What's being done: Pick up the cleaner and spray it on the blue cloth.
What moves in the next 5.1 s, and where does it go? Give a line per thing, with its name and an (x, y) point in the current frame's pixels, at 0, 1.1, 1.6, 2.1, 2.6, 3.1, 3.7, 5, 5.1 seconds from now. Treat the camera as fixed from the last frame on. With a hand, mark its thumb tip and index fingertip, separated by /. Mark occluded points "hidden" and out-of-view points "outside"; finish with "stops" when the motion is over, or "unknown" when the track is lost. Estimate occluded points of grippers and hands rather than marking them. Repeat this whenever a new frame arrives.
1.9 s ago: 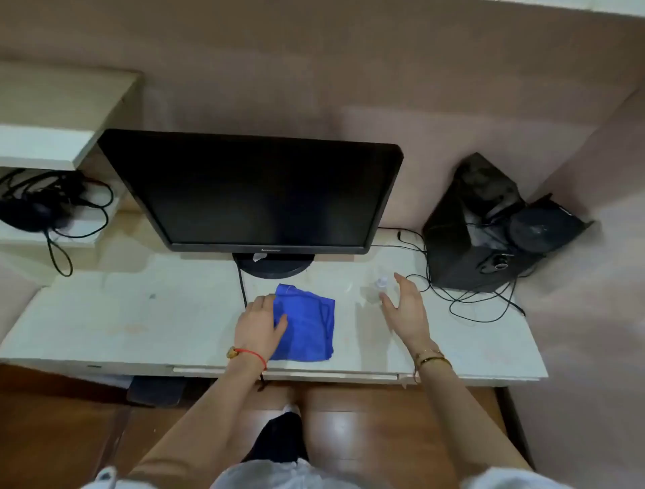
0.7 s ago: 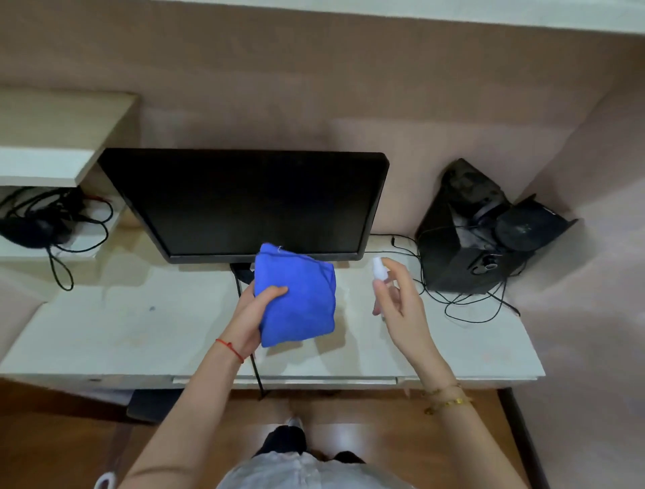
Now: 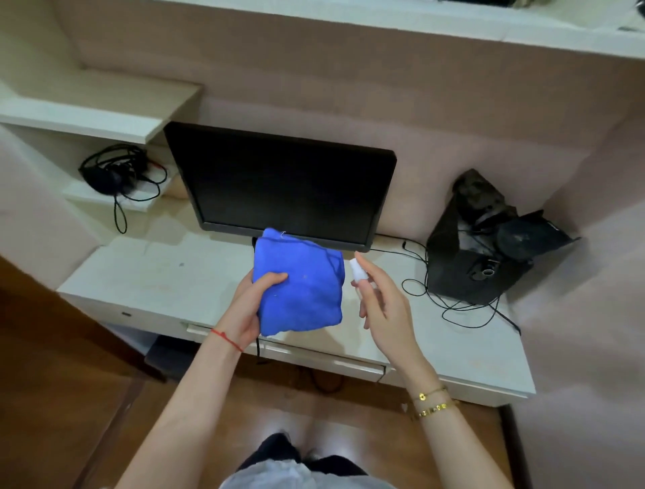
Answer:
blue cloth: (299, 282) (275, 273) (273, 266) (268, 264) (268, 263) (269, 261) (280, 262) (302, 263) (303, 263)
small clear spray bottle: (363, 283) (337, 272) (325, 278) (331, 266) (328, 272) (324, 256) (343, 273) (373, 283) (372, 283)
left hand: (287, 273)/(290, 263) (264, 266)/(268, 254) (264, 260)/(268, 248) (260, 256)/(262, 245) (258, 256)/(261, 246) (260, 254)/(263, 243) (270, 255)/(273, 245) (292, 258)/(293, 254) (293, 258)/(294, 254)
right hand: (363, 280)/(356, 256) (325, 270)/(322, 244) (313, 272)/(307, 243) (320, 275)/(315, 242) (318, 282)/(310, 251) (315, 266)/(306, 233) (337, 284)/(333, 241) (360, 291)/(382, 271) (373, 287)/(392, 263)

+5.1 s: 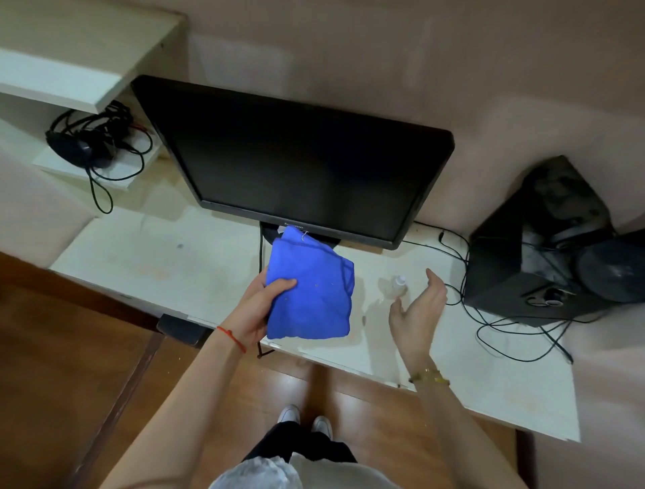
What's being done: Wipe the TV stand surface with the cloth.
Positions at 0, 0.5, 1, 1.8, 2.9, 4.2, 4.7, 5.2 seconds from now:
blue cloth: (309, 286) (294, 304) (239, 289) (176, 259) (181, 257) (146, 253) (142, 248) (127, 226)
left hand: (298, 276)/(301, 264) (280, 297)/(280, 278) (203, 296)/(190, 267) (95, 256)/(111, 251) (99, 247)/(103, 234) (96, 244)/(104, 227) (89, 240)/(103, 226) (91, 241)/(102, 225)
right hand: (398, 302)/(426, 275) (312, 307)/(310, 294) (241, 283)/(252, 266) (152, 269)/(177, 244) (168, 257)/(170, 243) (128, 256)/(134, 239) (126, 245)/(145, 232) (114, 226)/(124, 212)

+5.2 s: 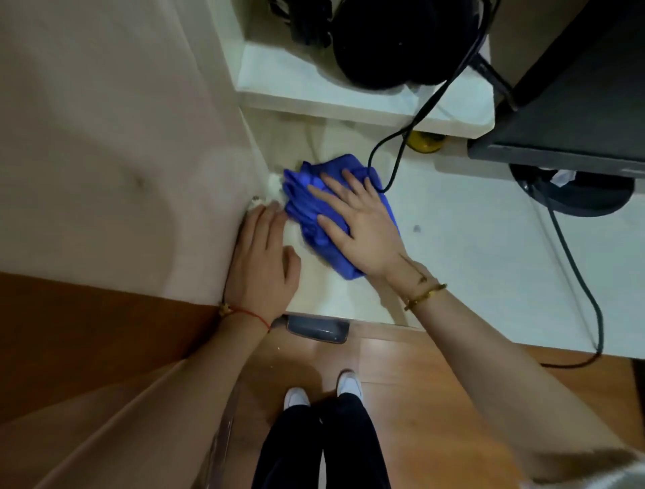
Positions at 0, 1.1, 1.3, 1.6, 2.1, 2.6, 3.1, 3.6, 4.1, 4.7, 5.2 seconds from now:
blue cloth: (338, 212) (398, 207) (367, 262) (395, 225) (385, 239) (380, 246) (333, 245) (319, 265) (319, 280) (473, 277) (487, 268)
left hand: (287, 247)/(278, 214) (288, 248)/(279, 212) (288, 247)/(280, 213) (289, 248)/(281, 213) (290, 248)/(282, 214) (289, 247)/(282, 212) (275, 327)/(256, 295) (274, 343)/(255, 303) (274, 337)/(258, 306) (351, 254)/(334, 226) (352, 258)/(338, 225)
right hand: (323, 215)/(316, 187) (378, 200)/(380, 175) (346, 270)/(338, 232) (370, 220)/(375, 189) (360, 236)/(364, 202) (357, 248)/(353, 212) (316, 258)/(298, 224) (302, 286)/(276, 252) (303, 305)/(277, 272) (455, 286)/(440, 249) (468, 274)/(458, 238)

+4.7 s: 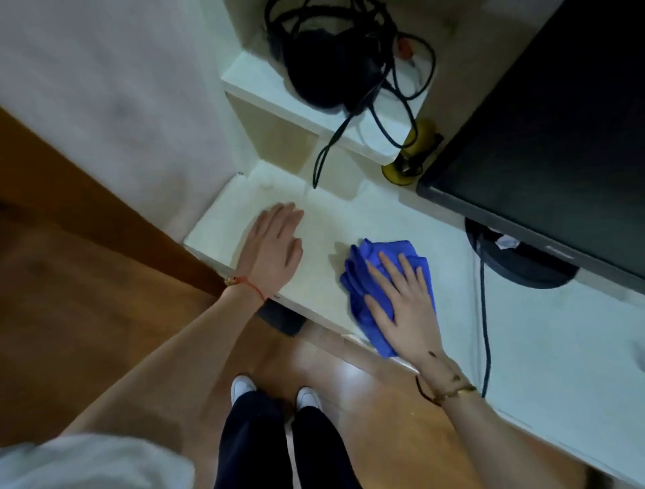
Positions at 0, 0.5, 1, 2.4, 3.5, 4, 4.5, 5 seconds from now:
blue cloth: (388, 292) (405, 290) (387, 292) (372, 286) (547, 381) (539, 355) (527, 366) (540, 378)
left hand: (294, 239)/(294, 215) (296, 243)/(297, 215) (295, 243)/(297, 215) (295, 244)/(296, 215) (457, 315)/(449, 280) (457, 314)/(454, 281) stops
right hand: (369, 294)/(370, 261) (386, 289)/(391, 259) (367, 291)/(374, 261) (346, 285)/(361, 254) (525, 371)/(526, 341) (518, 355)/(522, 321) (511, 372)/(513, 336) (522, 383)/(525, 346)

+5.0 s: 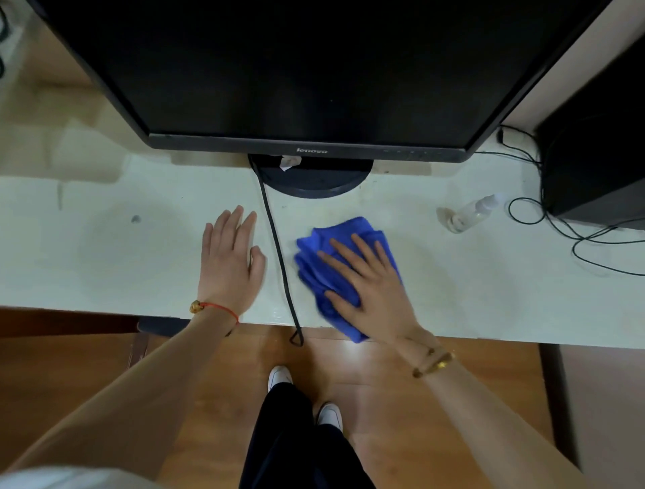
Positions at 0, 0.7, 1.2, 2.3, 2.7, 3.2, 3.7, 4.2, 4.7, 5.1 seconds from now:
blue cloth: (347, 275) (365, 223) (354, 237) (348, 262) (491, 300) (551, 277) (551, 269) (548, 271) (635, 336) (644, 334)
left hand: (252, 248)/(248, 215) (252, 248)/(248, 216) (252, 248)/(248, 215) (251, 248)/(246, 217) (330, 248)/(333, 218) (405, 265)/(392, 233) (407, 266)/(394, 232) (406, 266)/(393, 232) (449, 290)/(442, 263) (555, 300)/(549, 276)
right hand: (330, 288)/(327, 251) (338, 227)/(350, 194) (326, 242)/(335, 208) (326, 270)/(328, 235) (469, 299)/(478, 271) (534, 274)/(537, 248) (533, 269)/(532, 241) (525, 273)/(526, 245) (617, 334)/(619, 309) (630, 330)/(631, 302)

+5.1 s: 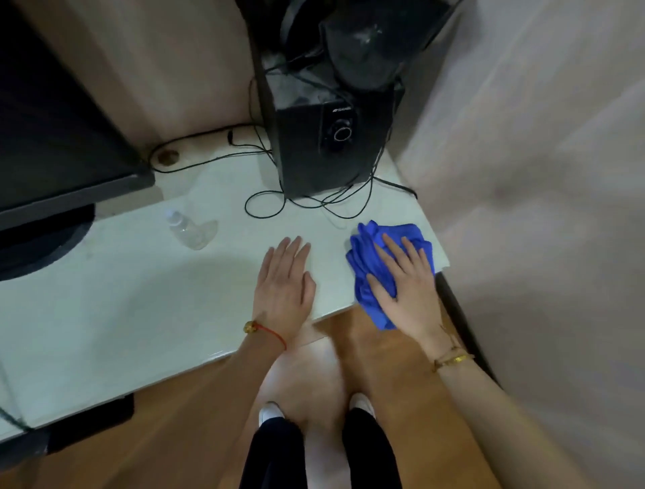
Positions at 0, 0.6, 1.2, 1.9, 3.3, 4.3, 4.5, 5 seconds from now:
blue cloth: (388, 270) (423, 242) (422, 247) (414, 241) (430, 268) (374, 290) (342, 304) (378, 290)
left hand: (303, 272)/(303, 248) (347, 255)/(334, 226) (345, 255)/(333, 226) (345, 256)/(334, 225) (346, 254)/(334, 225) (295, 276)/(319, 251) stops
right hand: (372, 273)/(377, 244) (417, 232)/(426, 210) (422, 238)/(431, 208) (415, 222)/(419, 205) (433, 250)/(435, 231) (389, 277)/(416, 272) (355, 289)/(386, 285) (391, 273)/(420, 276)

